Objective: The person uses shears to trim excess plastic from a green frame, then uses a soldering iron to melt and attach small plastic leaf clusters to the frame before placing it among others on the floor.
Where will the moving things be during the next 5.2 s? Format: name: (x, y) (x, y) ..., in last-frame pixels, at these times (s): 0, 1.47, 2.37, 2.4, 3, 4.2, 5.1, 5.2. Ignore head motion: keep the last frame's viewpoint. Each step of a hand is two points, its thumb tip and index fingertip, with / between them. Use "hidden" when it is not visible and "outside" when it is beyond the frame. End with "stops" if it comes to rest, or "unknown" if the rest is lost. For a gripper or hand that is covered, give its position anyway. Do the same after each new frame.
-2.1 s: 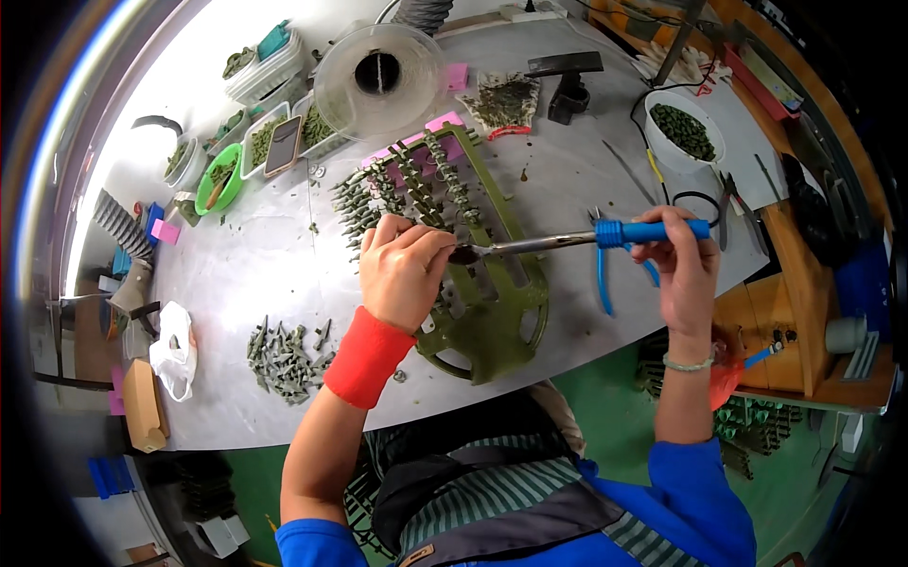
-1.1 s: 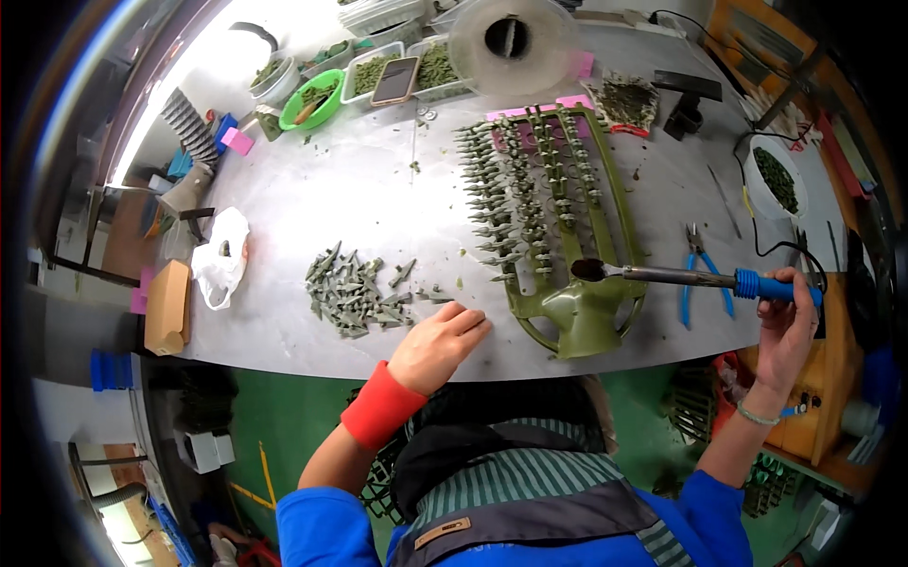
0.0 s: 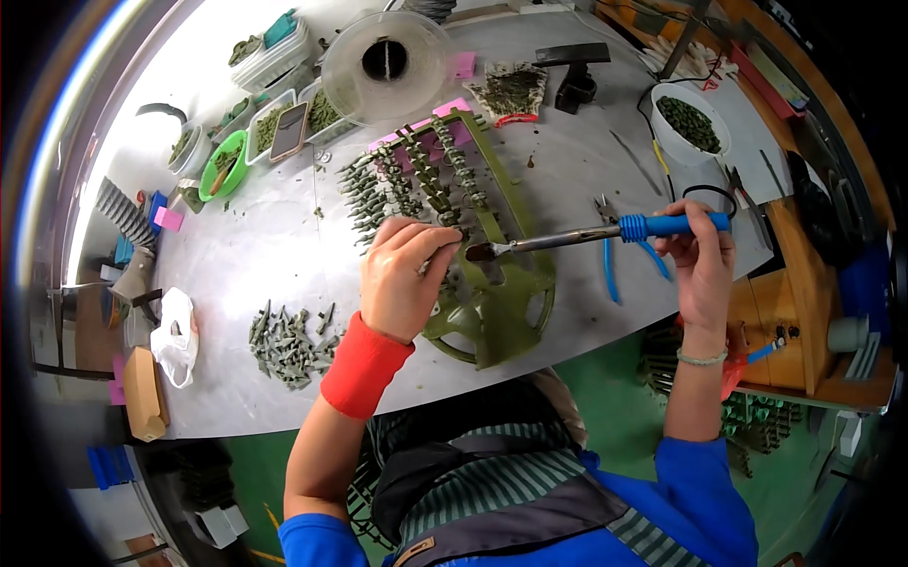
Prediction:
blue-handled soldering iron: (617, 231) (626, 53) (610, 55) stops
green frame with rows of pointed spikes: (461, 241) (461, 241) (461, 241) (461, 241) (461, 241) (461, 241) (239, 174) (206, 188)
left hand: (450, 249)/(455, 234) (399, 383)/(399, 376) (406, 382)/(405, 377) (407, 382)/(406, 377) (405, 389)/(406, 382) (406, 389)/(407, 382) (315, 390)/(311, 378) (264, 383)/(254, 371)
right hand: (696, 206)/(675, 211) (677, 48)/(669, 55) (588, 276)/(582, 284) (584, 279)/(578, 286) (575, 264)/(579, 277) (606, 262)/(632, 218) (318, 239)/(315, 234) (276, 227)/(277, 222)

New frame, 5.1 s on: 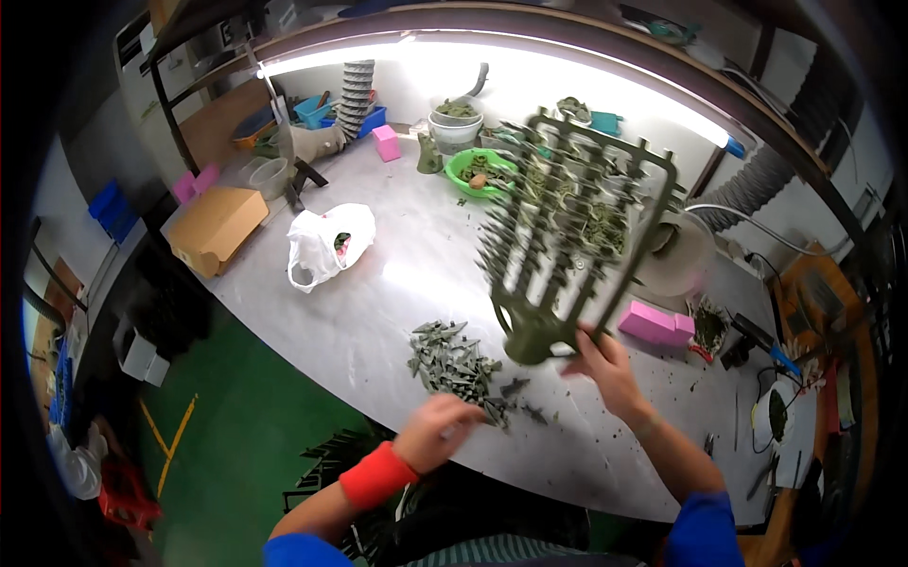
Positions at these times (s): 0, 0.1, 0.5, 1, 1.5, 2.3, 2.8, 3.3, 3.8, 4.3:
green frame with rows of pointed spikes: (575, 234) (523, 197) (408, 149) (388, 141) stops
white plastic bag with red print: (329, 242) (329, 242) (329, 242) (329, 242) (329, 242) (360, 266) (418, 295) (436, 302) (434, 252) (434, 249)
left hand: (469, 425)/(479, 417) (413, 376)/(418, 361) (378, 372)/(364, 352) (374, 367)/(370, 353) (337, 322)/(289, 300) (301, 268)/(295, 260) (385, 292)/(388, 295) (401, 326)/(398, 310) (396, 237)/(397, 245) (399, 207)/(408, 212)
right hand: (584, 337)/(571, 325) (544, 288)/(537, 279) (428, 209)/(426, 211) (425, 215)/(424, 215) (459, 378)/(450, 349) (373, 256)/(371, 256) (437, 263)/(428, 268) (455, 269)/(443, 269) (460, 259)/(477, 250) (415, 249)/(420, 207)

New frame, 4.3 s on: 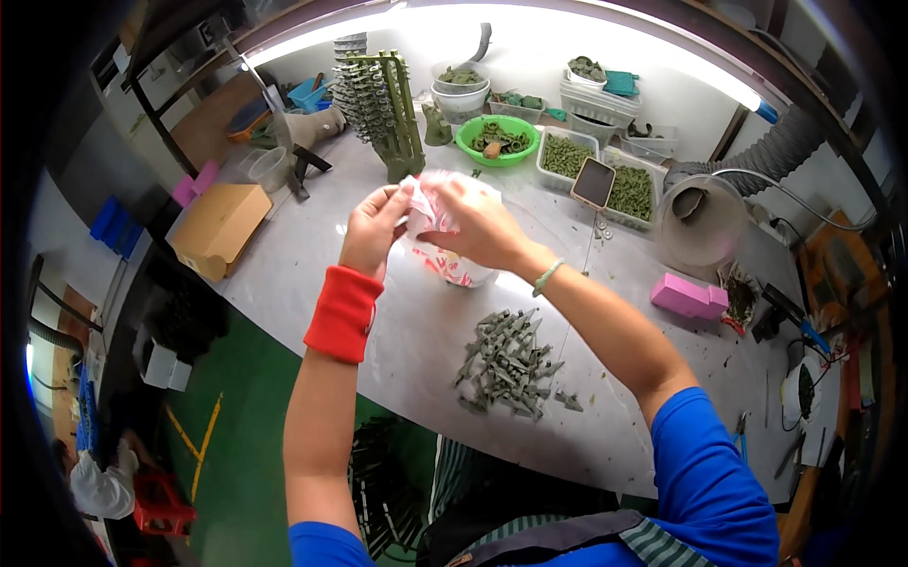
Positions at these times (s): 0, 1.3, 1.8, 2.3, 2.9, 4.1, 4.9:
white plastic bag with red print: (447, 231) (356, 361) (301, 393) (298, 494) (661, 548) hidden hidden
red plastic trash bag: hidden hidden hidden hidden outside (686, 551) (672, 529)
left hand: (404, 190)/(415, 194) (329, 353)/(328, 316) (284, 420)/(301, 392) (292, 519)/(250, 483) (630, 529)/(660, 507) (684, 524)/(682, 502) (704, 502)/(701, 500)
right hand: (426, 234)/(427, 188) (390, 397)/(363, 389) (311, 389)/(263, 384) (331, 525)/(254, 510) (660, 554)/(661, 540) (685, 560)/(690, 559) (664, 540)/(666, 540)

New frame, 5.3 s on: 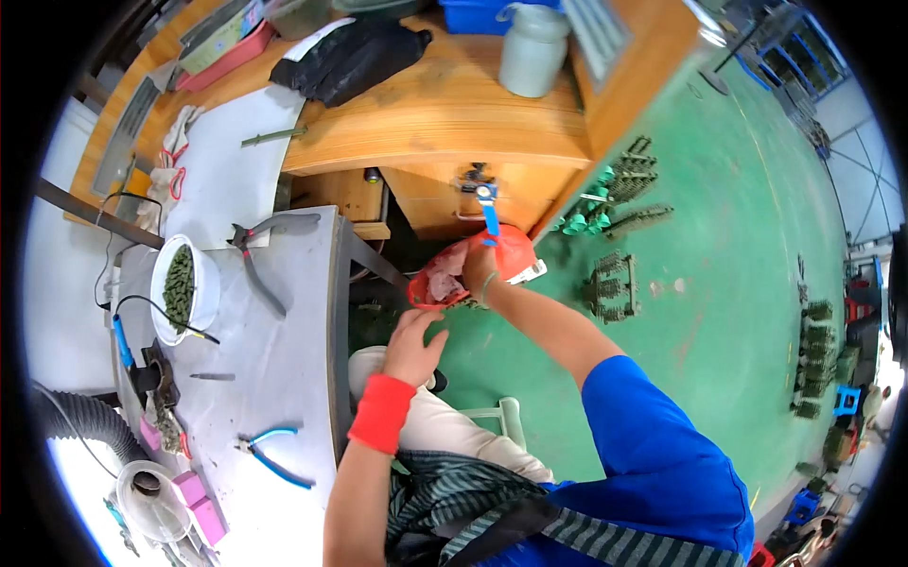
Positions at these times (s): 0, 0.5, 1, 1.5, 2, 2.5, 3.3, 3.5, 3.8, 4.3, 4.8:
red plastic trash bag: (471, 269) (491, 264) stops
left hand: (445, 335)/(439, 319) (375, 415)/(372, 403) (371, 396)/(366, 381) (556, 335)/(553, 326) (731, 368)/(722, 364) (786, 352)/(781, 349) (797, 410)/(794, 406) (822, 415)/(819, 411) (834, 419)/(831, 418) (801, 468)/(799, 467) (820, 467)/(818, 470)
right hand: (468, 273)/(473, 259) (546, 431)/(550, 426) (597, 409)/(596, 407) (529, 558)/(530, 555) (668, 521)/(663, 522) (681, 554)/(675, 556) (797, 510)/(793, 510) (764, 533)/(761, 536) (765, 539)/(761, 540) (832, 454)/(830, 454) (829, 394)/(828, 394)

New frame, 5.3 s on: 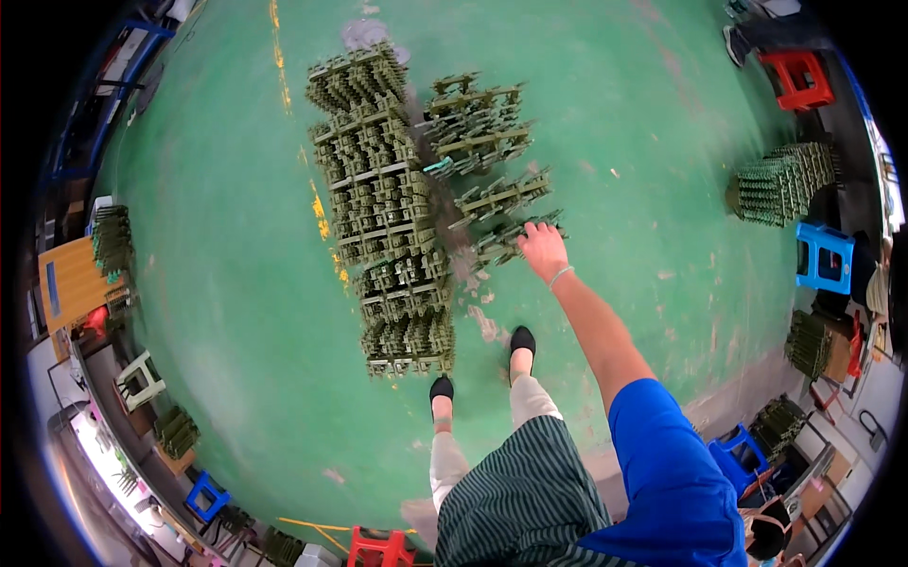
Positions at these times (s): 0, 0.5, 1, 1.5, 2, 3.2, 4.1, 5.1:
green frame with cross-shaped pieces: (514, 240) (592, 339) outside hidden outside outside outside outside
left hand: outside (326, 510)/(331, 509) outside unknown
right hand: (530, 249)/(527, 243) (631, 362)/(632, 351) unknown

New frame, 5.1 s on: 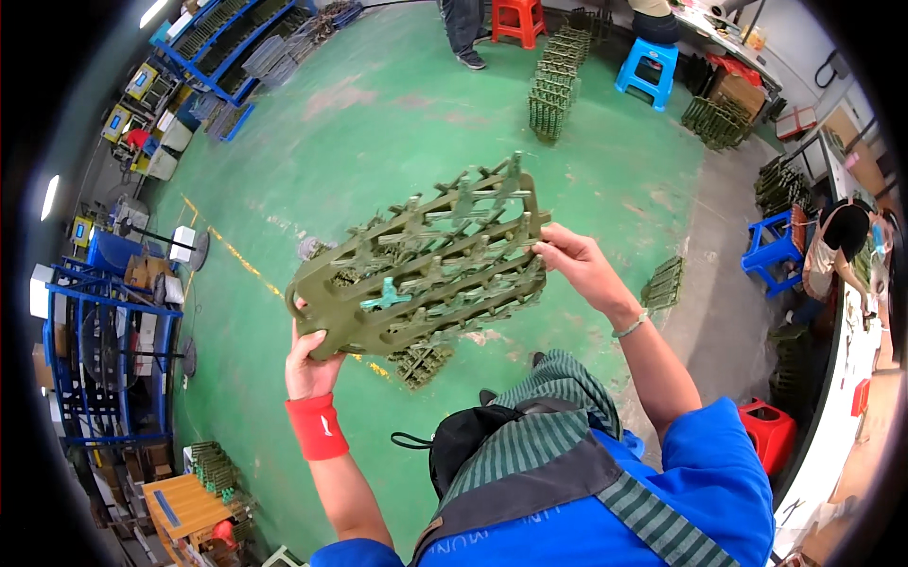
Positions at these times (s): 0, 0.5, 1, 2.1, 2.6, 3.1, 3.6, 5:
left hand: (315, 337)/(306, 297) (309, 329)/(315, 301) (309, 327)/(324, 311) (315, 355)/(309, 328) (337, 369)/(308, 337) (318, 383)/(304, 352) (314, 385)/(310, 355) (323, 373)/(311, 344)
right hand: (539, 249)/(526, 241) (530, 255)/(516, 245) (527, 247)/(517, 234) (521, 309)/(531, 294) (495, 301)/(497, 312) (492, 312)/(493, 321) (490, 314)/(491, 324) (500, 320)/(495, 314)

